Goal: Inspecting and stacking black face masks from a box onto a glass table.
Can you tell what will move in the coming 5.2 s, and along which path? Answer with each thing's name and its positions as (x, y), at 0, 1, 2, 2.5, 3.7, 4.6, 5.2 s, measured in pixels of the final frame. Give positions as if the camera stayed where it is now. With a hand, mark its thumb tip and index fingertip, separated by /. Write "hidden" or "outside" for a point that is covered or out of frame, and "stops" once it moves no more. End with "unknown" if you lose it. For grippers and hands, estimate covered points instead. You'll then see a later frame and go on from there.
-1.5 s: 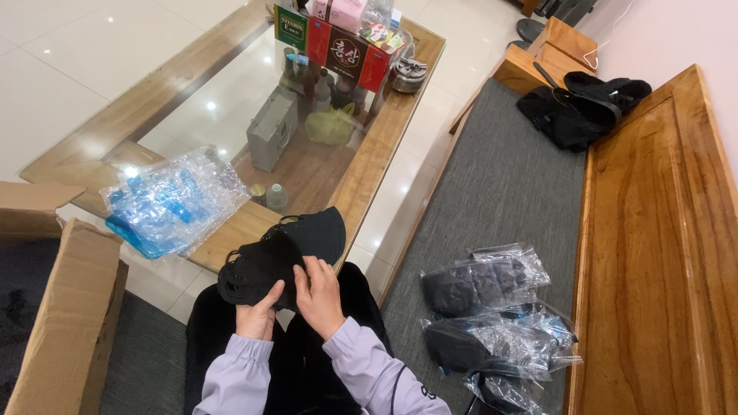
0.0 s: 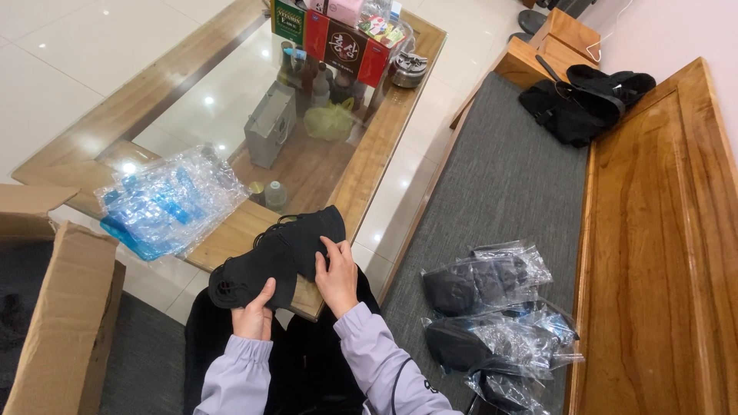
black face mask: hidden hidden (268, 265) (270, 269) (311, 239) (317, 232) (317, 232)
right hand: (319, 252)/(321, 238) (276, 256)/(283, 225) (283, 276)/(289, 270) (299, 262)/(298, 261) (320, 254)/(326, 236) (284, 260)/(289, 231) (283, 268)/(290, 252)

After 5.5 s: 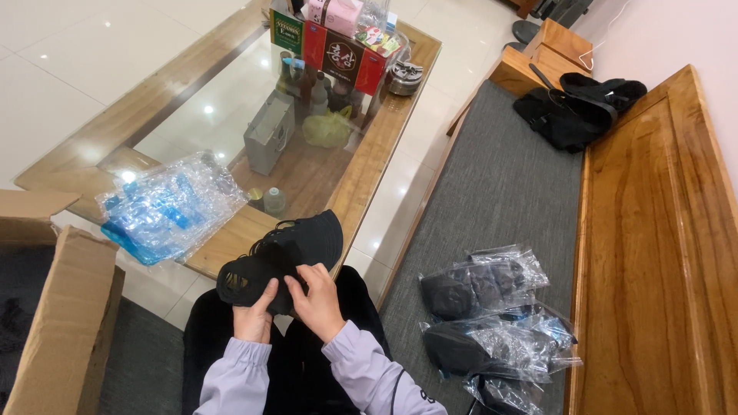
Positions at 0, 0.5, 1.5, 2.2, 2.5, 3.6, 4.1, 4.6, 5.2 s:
black face mask: (273, 263) (287, 252) (308, 243) (311, 239) (315, 235) (315, 235) hidden hidden hidden
black face mask: hidden hidden hidden hidden hidden (273, 262) (305, 243) (310, 242) (310, 241)
left hand: (276, 283)/(258, 264) (276, 287)/(260, 266) (268, 282)/(247, 264) (279, 283)/(259, 264) (280, 284)/(262, 264) (281, 283)/(263, 263) (260, 285)/(254, 270) (270, 284)/(254, 270) (272, 286)/(252, 269)
right hand: (288, 277)/(295, 282) (310, 255)/(314, 266) (318, 255)/(328, 240) (321, 254)/(331, 234) (303, 264)/(300, 253) (296, 271)/(300, 270) (322, 247)/(325, 251) (321, 251)/(328, 243) (321, 252)/(322, 243)

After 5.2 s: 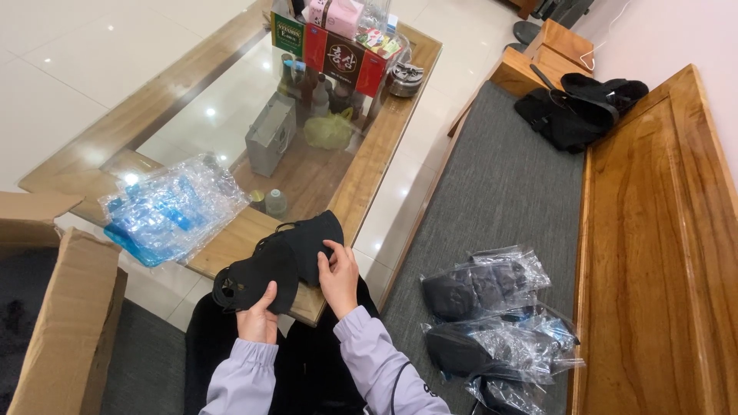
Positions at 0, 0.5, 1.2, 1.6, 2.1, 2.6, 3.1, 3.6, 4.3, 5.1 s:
black face mask: hidden hidden (271, 268) (273, 268) (310, 243) (313, 240) stops
left hand: (273, 285)/(254, 268) (276, 284)/(258, 265) (280, 286)/(265, 267) (275, 288)/(261, 270) (260, 283)/(242, 268) (277, 281)/(265, 268) (277, 281)/(264, 268) (278, 281)/(264, 266) (279, 280)/(266, 267) (286, 273)/(267, 264)
right hand: (322, 252)/(323, 243) (294, 273)/(293, 254) (290, 278)/(293, 277) (299, 268)/(295, 265) (323, 252)/(330, 246) (322, 254)/(327, 237) (320, 254)/(319, 245) (320, 253)/(320, 244) (322, 252)/(320, 243) (294, 270)/(295, 252)

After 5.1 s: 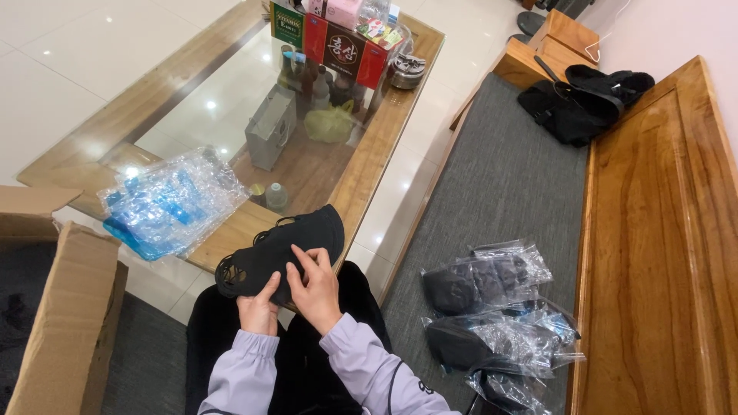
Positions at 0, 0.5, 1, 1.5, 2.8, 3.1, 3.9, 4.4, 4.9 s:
stack of black face masks: (256, 270) (256, 269) (250, 271) (249, 273) (238, 278) (245, 279) (253, 276) (248, 280) (248, 279)
black face mask: hidden hidden (270, 258) (276, 252) (306, 239) (309, 239) (318, 231) stops
left hand: (284, 268)/(265, 259) (285, 268)/(265, 260) (286, 268)/(267, 259) (283, 269)/(265, 259) (249, 282)/(238, 270) (259, 282)/(244, 269) (273, 279)/(258, 266) (274, 277)/(260, 266) (278, 282)/(265, 266)
right hand: (292, 265)/(293, 247) (293, 267)/(299, 244) (291, 267)/(293, 266) (303, 260)/(298, 253) (320, 244)/(328, 231) (320, 246)/(327, 227) (294, 267)/(295, 248) (287, 273)/(292, 265) (294, 265)/(300, 270)

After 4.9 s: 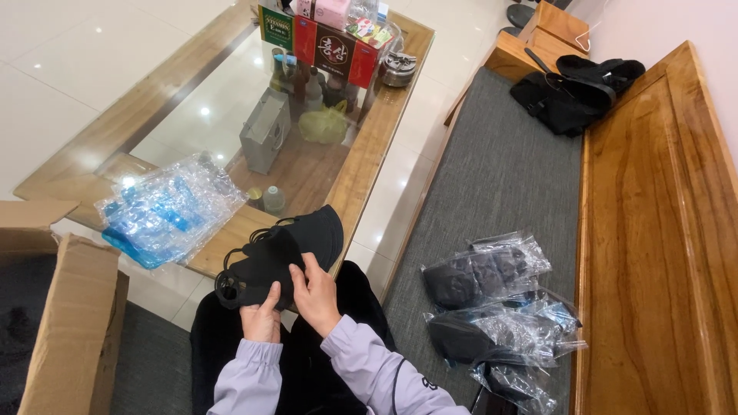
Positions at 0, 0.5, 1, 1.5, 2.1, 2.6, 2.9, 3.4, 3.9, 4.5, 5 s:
black face mask: (274, 257) (305, 239) (305, 240) (306, 238) stops
black face mask: hidden hidden hidden hidden hidden hidden hidden hidden (246, 283) (284, 278) (276, 271)
left hand: (278, 284)/(264, 269) (272, 286)/(255, 270) (263, 288)/(260, 272) (261, 292)/(261, 278) (263, 290)/(262, 274) (263, 288)/(247, 271) (265, 289)/(250, 278) (268, 289)/(256, 279) (270, 291)/(255, 279) (275, 293)/(261, 281) (279, 294)/(260, 276)
right hand: (293, 266)/(299, 271) (315, 246)/(326, 256) (316, 249)/(326, 235) (316, 251)/(329, 229) (309, 259)/(308, 244) (307, 262)/(303, 245) (284, 282)/(285, 257) (279, 286)/(285, 280) (279, 286)/(284, 264) (286, 289)/(292, 277) (295, 274)/(300, 284)

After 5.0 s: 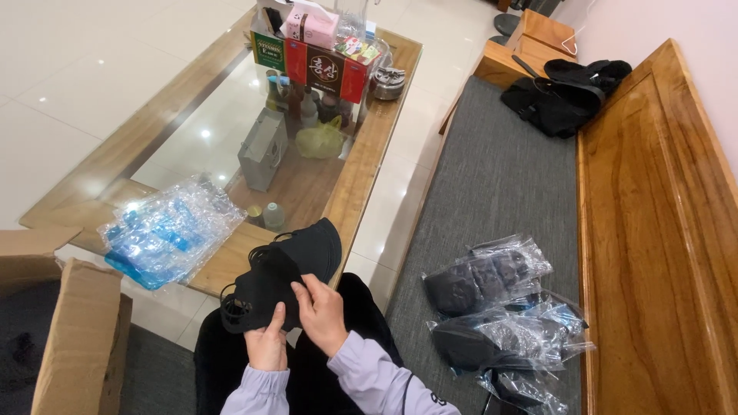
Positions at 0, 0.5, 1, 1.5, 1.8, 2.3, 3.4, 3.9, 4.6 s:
stack of black face masks: (251, 303) (226, 302) (243, 304) (254, 301) (255, 302) (253, 303) (246, 304) stops
black face mask: (272, 278) (296, 256) (304, 255) (311, 254) (312, 256) (309, 250) (309, 250) (309, 250) hidden
black face mask: hidden hidden hidden hidden hidden hidden (265, 289) (280, 269) (303, 256)
left hand: (281, 306)/(262, 289) (242, 305)/(222, 301) (258, 305)/(241, 297) (270, 306)/(253, 295) (271, 306)/(255, 295) (269, 307)/(253, 297) (270, 303)/(250, 295) (265, 308)/(243, 297) (259, 308)/(241, 300)
right hand: (295, 285)/(301, 294) (325, 258)/(330, 250) (329, 257)/(338, 242) (322, 261)/(325, 249) (321, 261)/(325, 249) (321, 261)/(324, 249) (280, 298)/(284, 288) (301, 272)/(302, 269) (322, 264)/(333, 243)

